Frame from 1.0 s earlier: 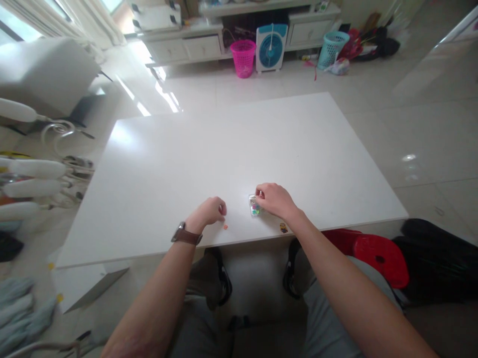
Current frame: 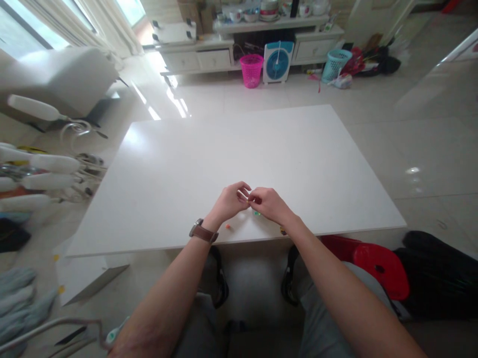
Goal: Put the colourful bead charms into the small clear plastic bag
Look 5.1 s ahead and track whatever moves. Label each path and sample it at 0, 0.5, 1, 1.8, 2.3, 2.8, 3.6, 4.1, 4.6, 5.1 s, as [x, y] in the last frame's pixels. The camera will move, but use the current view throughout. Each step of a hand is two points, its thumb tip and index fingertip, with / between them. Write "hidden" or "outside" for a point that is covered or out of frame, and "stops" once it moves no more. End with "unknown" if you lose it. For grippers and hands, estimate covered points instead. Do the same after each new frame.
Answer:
left hand: [248, 204]/[252, 194] [255, 219]/[259, 198] [258, 217]/[259, 203] [257, 217]/[259, 203] [256, 218]/[258, 204] [241, 216]/[246, 196] [247, 210]/[252, 208] [256, 207]/[260, 205] [258, 209]/[259, 194] [256, 212]/[258, 198]
right hand: [251, 203]/[250, 206] [258, 208]/[259, 210] [257, 211]/[256, 209] [257, 209]/[257, 208] [258, 207]/[257, 207] [258, 210]/[258, 211] [264, 195]/[264, 198] [266, 194]/[266, 197] [270, 194]/[269, 197] [274, 207]/[268, 197]

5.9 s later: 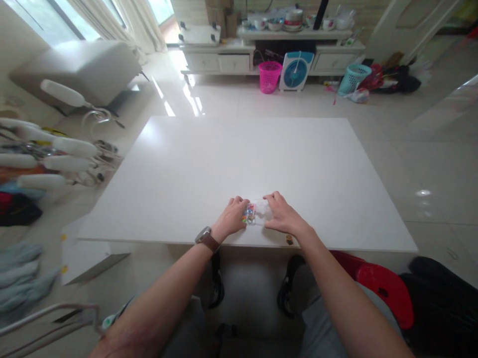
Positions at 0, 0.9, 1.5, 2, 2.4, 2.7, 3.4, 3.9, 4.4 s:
small clear container of colourful charms: [253, 213] [249, 216] [249, 217] [251, 215] [254, 236] [266, 306] outside [276, 322] [258, 251]
left hand: [243, 222]/[251, 208] [244, 228]/[246, 210] [233, 216]/[237, 200] [236, 214]/[239, 203] [256, 231]/[258, 238] [262, 315]/[267, 292] outside [245, 291]/[264, 288] [235, 229]/[250, 239]
right hand: [268, 221]/[262, 202] [255, 223]/[245, 202] [255, 224]/[241, 207] [253, 224]/[243, 208] [250, 247]/[245, 223] [264, 304]/[267, 276] outside [295, 354]/[289, 316] [275, 237]/[262, 231]

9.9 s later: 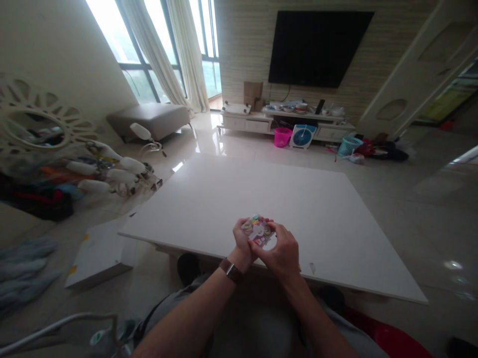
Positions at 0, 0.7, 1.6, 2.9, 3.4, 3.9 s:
small clear container of colourful charms: [258, 232] [258, 230] [256, 233] [275, 260] [292, 249] [291, 247]
right hand: [256, 238]/[266, 224] [254, 239]/[266, 223] [319, 242]/[319, 237] [276, 277]/[268, 244] [295, 256]/[289, 237] [294, 257]/[287, 237]

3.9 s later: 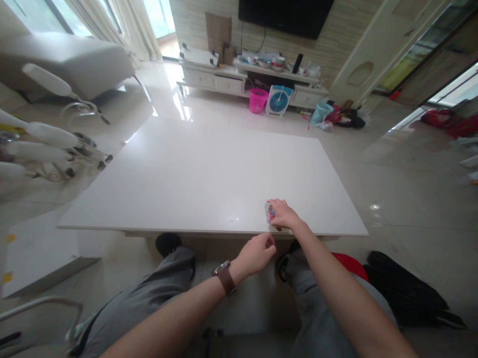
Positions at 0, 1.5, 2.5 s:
left hand: [272, 248]/[274, 249] [277, 258]/[279, 255] [276, 260]/[279, 256]

